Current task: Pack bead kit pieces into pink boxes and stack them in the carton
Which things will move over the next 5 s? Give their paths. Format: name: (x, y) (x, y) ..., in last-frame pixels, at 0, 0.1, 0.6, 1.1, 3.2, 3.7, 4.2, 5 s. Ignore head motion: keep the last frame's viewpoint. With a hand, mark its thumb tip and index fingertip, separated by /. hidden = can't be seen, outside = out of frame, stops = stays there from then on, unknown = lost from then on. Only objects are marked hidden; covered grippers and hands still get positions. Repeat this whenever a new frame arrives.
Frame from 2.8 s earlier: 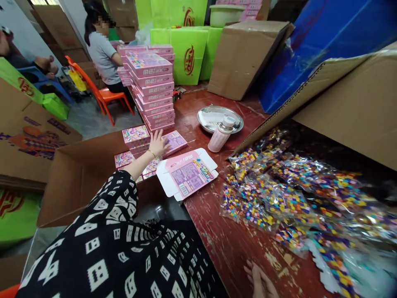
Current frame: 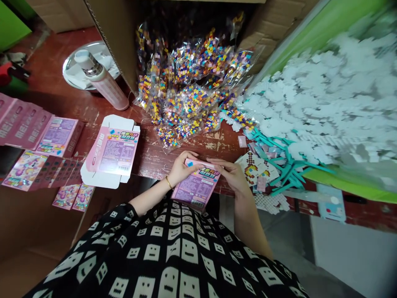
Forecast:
pink bead kit box: (196, 185) (195, 184) (204, 201) (192, 176) (201, 179) stops
clear bag of colorful beads: hidden hidden hidden hidden hidden (236, 142) (206, 168) (208, 143)
white plastic pegboard: hidden hidden hidden hidden hidden (218, 143) (193, 165) hidden
printed pattern card: hidden hidden hidden hidden hidden (256, 160) (263, 159) (209, 163)
left hand: (202, 164)/(196, 162) (204, 165)/(196, 161) (196, 186)/(207, 183) (196, 172)/(189, 158) unknown
right hand: (213, 167)/(209, 164) (211, 175)/(207, 163) (234, 212)/(221, 208) (236, 134)/(240, 137) (269, 130)/(277, 124) (247, 168)/(263, 159) (268, 158)/(275, 170) (259, 170)/(261, 169)

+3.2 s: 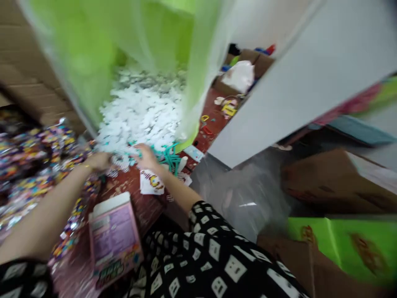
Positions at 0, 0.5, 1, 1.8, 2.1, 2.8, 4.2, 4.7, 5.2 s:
pink bead kit box: (115, 238) (115, 238) (115, 238) (115, 238) (115, 238) (115, 238) (115, 238) (115, 238) (109, 262)
clear bag of colorful beads: hidden (109, 193) (112, 235) (87, 219) (100, 214) hidden hidden hidden hidden
white plastic pegboard: hidden (96, 210) (96, 251) hidden hidden (98, 268) hidden hidden hidden
printed pattern card: hidden (151, 174) (148, 174) (105, 232) (111, 234) (94, 239) (101, 239) (100, 242) (114, 227)
teal plastic tool: hidden hidden hidden hidden hidden hidden (73, 262) (86, 235) (107, 210)
right hand: (132, 157)/(133, 150) (152, 184)/(153, 170) (148, 172)/(159, 173) (150, 184)/(154, 179) (103, 230)/(106, 215) (126, 160)/(121, 159) (93, 233)/(84, 207) (65, 244)/(58, 245) (102, 214)/(104, 206)

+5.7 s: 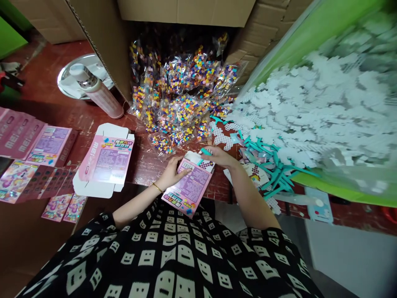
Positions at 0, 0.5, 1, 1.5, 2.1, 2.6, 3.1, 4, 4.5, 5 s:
pink bead kit box: (188, 186) (185, 186) (182, 196) (185, 196) (185, 199) (160, 167) (27, 156) hidden hidden hidden
pink bead kit box: (107, 161) (107, 161) (107, 161) (107, 161) (107, 161) (107, 161) (107, 161) (105, 162) (132, 162) (173, 161)
left hand: (191, 171)/(185, 158) (184, 174)/(174, 157) (182, 170)/(175, 166) (185, 165)/(182, 168) (190, 171)/(188, 171) (143, 178)/(147, 171) (35, 151)/(14, 157) unknown
right hand: (200, 157)/(198, 153) (199, 170)/(198, 167) (198, 172)/(204, 167) (199, 173)/(197, 170) (202, 183)/(200, 177) (212, 159)/(209, 149) (195, 169)/(196, 166) (105, 142)/(115, 136) unknown

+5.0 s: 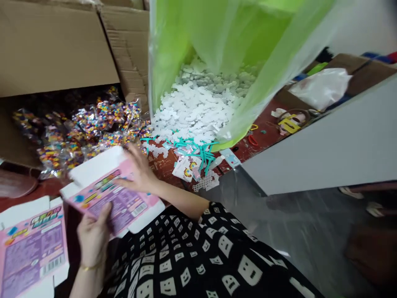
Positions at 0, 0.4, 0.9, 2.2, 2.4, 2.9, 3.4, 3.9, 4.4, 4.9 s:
pink bead kit box: (113, 195) (143, 205) (146, 208) (136, 221) (127, 212) stops
clear bag of colorful beads: hidden hidden hidden hidden hidden (85, 193) (87, 196) (86, 195) (98, 196) (111, 194)
printed pattern card: hidden hidden hidden hidden hidden (179, 170) (179, 170) (183, 160) (180, 133) (161, 117)
right hand: (111, 186)/(117, 159) (150, 182)/(152, 180) (150, 179)/(152, 180) (141, 200)/(140, 198) (141, 160)/(148, 159) (154, 167)/(157, 166) (187, 166)/(196, 159) (187, 153)/(195, 155) (188, 133)/(191, 135) (170, 119)/(173, 117)

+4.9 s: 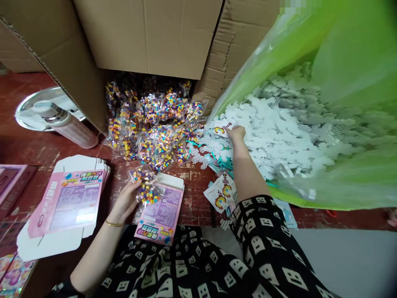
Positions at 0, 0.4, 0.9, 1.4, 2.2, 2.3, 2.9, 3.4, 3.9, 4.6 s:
pink bead kit box: (161, 211) (161, 211) (161, 211) (161, 211) (161, 211) (161, 211) (161, 211) (161, 214) (161, 226) (159, 225)
clear bag of colorful beads: (146, 185) (153, 187) (159, 199) (155, 186) hidden hidden hidden hidden hidden hidden
printed pattern card: (223, 127) (226, 136) (177, 194) (169, 194) (166, 190) (166, 191) (168, 202) (166, 186) (169, 202) (167, 204)
white plastic pegboard: hidden hidden (173, 212) (175, 172) (175, 172) (177, 173) (185, 198) (183, 172) (189, 179) (184, 200)
teal plastic tool: hidden hidden hidden hidden (224, 145) (226, 148) (176, 193) (170, 178) (177, 192) (176, 189)
left hand: (142, 181)/(142, 177) (147, 179)/(153, 176) (170, 194)/(176, 187) (167, 190)/(166, 180) (167, 197)/(167, 184) (168, 196)/(166, 183) (173, 198)/(171, 187) (166, 193)/(157, 186) (166, 216)/(159, 201) (166, 206)/(157, 200)
right hand: (227, 130)/(232, 129) (228, 135)/(236, 135) (180, 183)/(179, 178) (176, 188)/(181, 189) (234, 142)/(231, 142) (235, 144)/(235, 144) (173, 189)/(173, 176) (171, 176)/(176, 169) (177, 185)/(180, 176) (175, 192)/(177, 187)

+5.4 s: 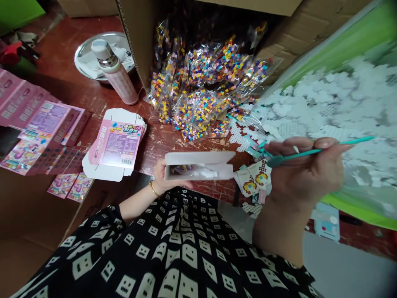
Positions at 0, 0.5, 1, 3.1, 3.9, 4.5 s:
pink bead kit box: (198, 168) (196, 169) (196, 165) (20, 121) (17, 118) (17, 118)
pink bead kit box: (115, 143) (115, 143) (115, 143) (115, 143) (114, 147) (186, 172)
teal plastic tool: (316, 151) (198, 170) (197, 163) hidden hidden hidden
left hand: (190, 188)/(174, 162) (197, 187)/(182, 164) (190, 171)/(177, 157) (53, 123)/(32, 113) (126, 147)/(98, 131) (165, 176)/(172, 169)
right hand: (342, 144)/(312, 145) (209, 172)/(217, 181) (204, 162)/(198, 146) (197, 173)/(198, 172) (112, 131)/(117, 124) (202, 154)/(206, 143)

